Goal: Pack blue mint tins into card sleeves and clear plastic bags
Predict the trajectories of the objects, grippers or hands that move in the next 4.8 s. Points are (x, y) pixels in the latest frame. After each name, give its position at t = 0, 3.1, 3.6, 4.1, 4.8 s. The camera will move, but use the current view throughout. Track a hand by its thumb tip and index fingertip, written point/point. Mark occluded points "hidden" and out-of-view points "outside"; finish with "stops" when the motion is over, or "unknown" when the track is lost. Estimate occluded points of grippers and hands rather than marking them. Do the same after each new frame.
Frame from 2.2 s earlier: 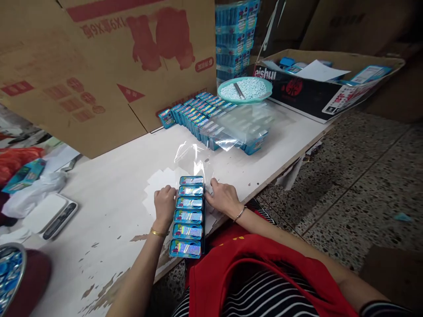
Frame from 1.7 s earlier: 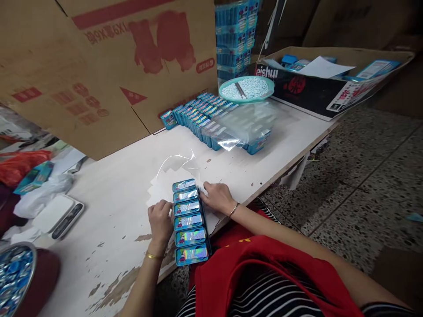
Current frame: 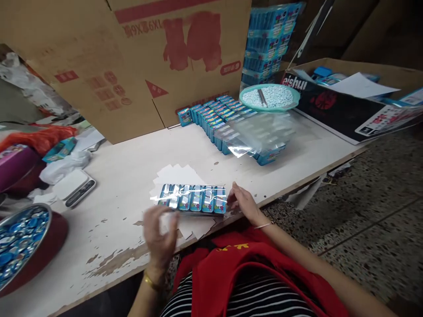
card tray of blue mint tins: (193, 199) outside outside stops
clear plastic bag: (189, 198) outside outside stops
blue and white card sleeve: (178, 178) (178, 178) (178, 178) (175, 212) (185, 201)
left hand: (178, 214)/(172, 205) outside outside (205, 245)/(195, 225) (184, 209)/(185, 207)
right hand: (231, 187)/(229, 198) outside outside (212, 220)/(212, 218) (202, 217)/(192, 200)

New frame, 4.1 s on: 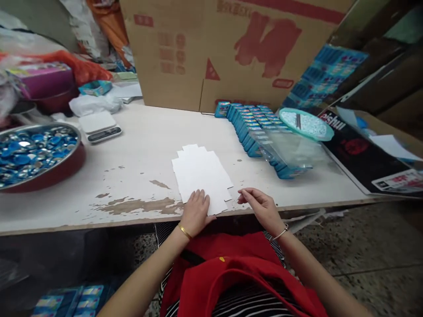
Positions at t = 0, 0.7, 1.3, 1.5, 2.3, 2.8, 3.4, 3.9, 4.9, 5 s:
blue and white card sleeve: (202, 178) (214, 171) (219, 175) (218, 178) (223, 181) (222, 178) (222, 173) (219, 174) (225, 172) (220, 172)
left hand: (214, 218)/(210, 198) (209, 179)/(207, 179) (211, 192)/(213, 190) (208, 218)/(204, 183) (214, 208)/(209, 216) (220, 203)/(216, 206) (223, 200)/(220, 195) unknown
right hand: (244, 192)/(239, 193) (220, 193)/(219, 174) (229, 201)/(223, 186) (230, 194)/(225, 196) (243, 207)/(235, 205) (239, 214)/(229, 203) (235, 208)/(236, 195) (226, 208)/(219, 201) (230, 197)/(235, 179) (233, 187)/(236, 172)

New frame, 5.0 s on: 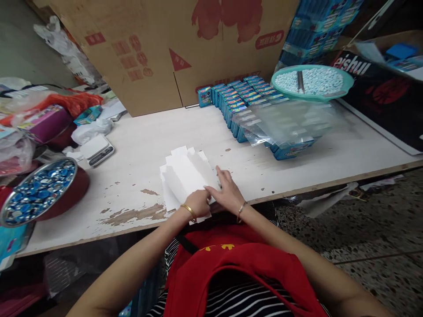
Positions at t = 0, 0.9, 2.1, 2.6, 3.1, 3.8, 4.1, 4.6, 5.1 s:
blue and white card sleeve: (192, 178) (201, 196) (205, 189) (205, 189) (206, 191) (209, 188) (210, 198) (211, 187) (209, 183)
left hand: (210, 209)/(213, 204) (193, 182)/(192, 181) (200, 193)/(197, 194) (197, 202)/(197, 201) (198, 201)/(197, 202) (215, 207)/(214, 204) (183, 201)/(199, 197) (208, 209)/(204, 212) (210, 205)/(214, 202)
right hand: (211, 189)/(212, 173) (218, 184)/(216, 184) (217, 200)/(211, 189) (223, 197)/(215, 190) (217, 202)/(221, 200) (226, 186)/(226, 185) (219, 220)/(211, 205) (220, 207)/(217, 206) (227, 211)/(218, 203)

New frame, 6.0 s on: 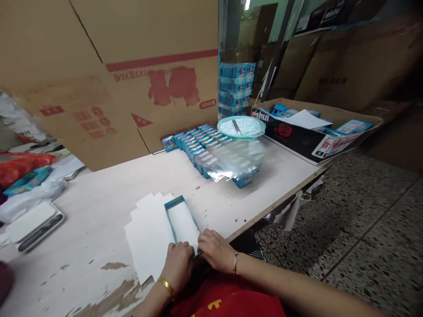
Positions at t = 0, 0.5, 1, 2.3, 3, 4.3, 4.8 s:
blue and white card sleeve: (183, 225) (190, 223) (202, 207) (207, 212) stops
stack of clear plastic bags: (235, 161) (235, 161) (235, 161) (243, 142) (220, 115) (137, 189) (137, 189)
pair of blue mint tins: hidden hidden (202, 155) (211, 162) (209, 166) (170, 211) (178, 184)
left hand: (194, 257)/(193, 264) (201, 256)/(201, 260) (183, 163)/(183, 160) (211, 167)/(208, 154) (211, 169)/(205, 156) (162, 218)/(168, 205) (173, 190)/(179, 178)
right hand: (202, 254)/(200, 254) (204, 235)/(206, 216) (214, 206)/(210, 196) (232, 140)/(226, 143) (226, 119)/(219, 115) (176, 181)/(174, 169) (168, 166)/(180, 173)

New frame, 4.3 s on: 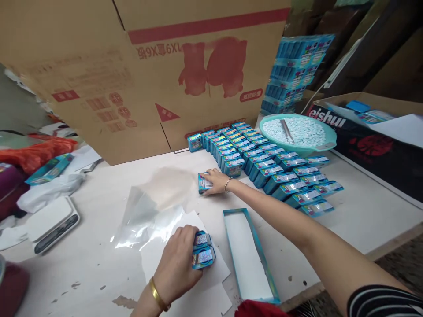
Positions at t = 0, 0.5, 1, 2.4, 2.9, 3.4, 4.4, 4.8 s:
blue and white card sleeve: (249, 255) (249, 255) (247, 249) (242, 256) (248, 257) (253, 260) (235, 250) (235, 250)
pair of blue mint tins: (202, 249) (210, 204) (211, 198) (244, 224) stops
blue mint tin: (205, 182) (204, 184) (209, 184) (241, 204) stops
three blue mint tins: (232, 165) (232, 165) (232, 165) (235, 160) (207, 235) (264, 276) (254, 272) (254, 272)
left hand: (193, 262)/(200, 242) (204, 214)/(213, 197) (212, 206)/(215, 172) (241, 170)/(239, 147) (228, 273)/(199, 195) (262, 300)/(283, 262) (151, 280)/(155, 276) outside
right hand: (204, 194)/(200, 175) (197, 176)/(211, 185) (250, 231)/(259, 203) (257, 243)/(266, 219) (273, 252)/(275, 228) (278, 264)/(272, 239) (171, 265)/(168, 260) (144, 220)/(148, 219)

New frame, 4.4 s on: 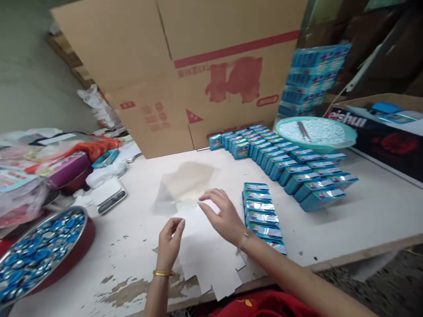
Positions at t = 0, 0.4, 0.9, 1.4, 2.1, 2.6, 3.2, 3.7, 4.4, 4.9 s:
blue and white card sleeve: (254, 233) (254, 233) (254, 233) (254, 233) (254, 233) (254, 233) (254, 233) (254, 233) (257, 224) (253, 222)
pair of blue mint tins: (258, 202) (258, 202) (258, 202) (258, 202) (258, 202) (258, 202) (258, 202) (258, 202) (257, 193) (242, 189)
blue mint tin: (256, 188) (256, 188) (256, 188) (256, 188) (256, 188) (256, 188) (256, 188) (255, 184) (254, 179) (239, 172)
three blue mint tins: (266, 233) (266, 233) (266, 233) (266, 233) (266, 233) (266, 233) (266, 233) (266, 233) (269, 223) (255, 229)
clear plastic bag: hidden (176, 199) (178, 200) (171, 199) (172, 214) (174, 207) (197, 152) outside (284, 212) (286, 196)
left hand: (185, 220)/(186, 222) (162, 246)/(165, 249) (173, 233)/(176, 237) (168, 206)/(166, 205) (169, 226)/(168, 225) (173, 216)/(171, 222) (211, 165)/(208, 170) (376, 145)/(356, 157) (254, 194)/(259, 199) (247, 198)/(248, 201)
right hand: (203, 200)/(200, 200) (174, 195)/(177, 195) (176, 195)/(179, 195) (169, 191)/(172, 194) (172, 235)/(177, 223) (183, 207)/(191, 212) (210, 191)/(209, 163) unknown

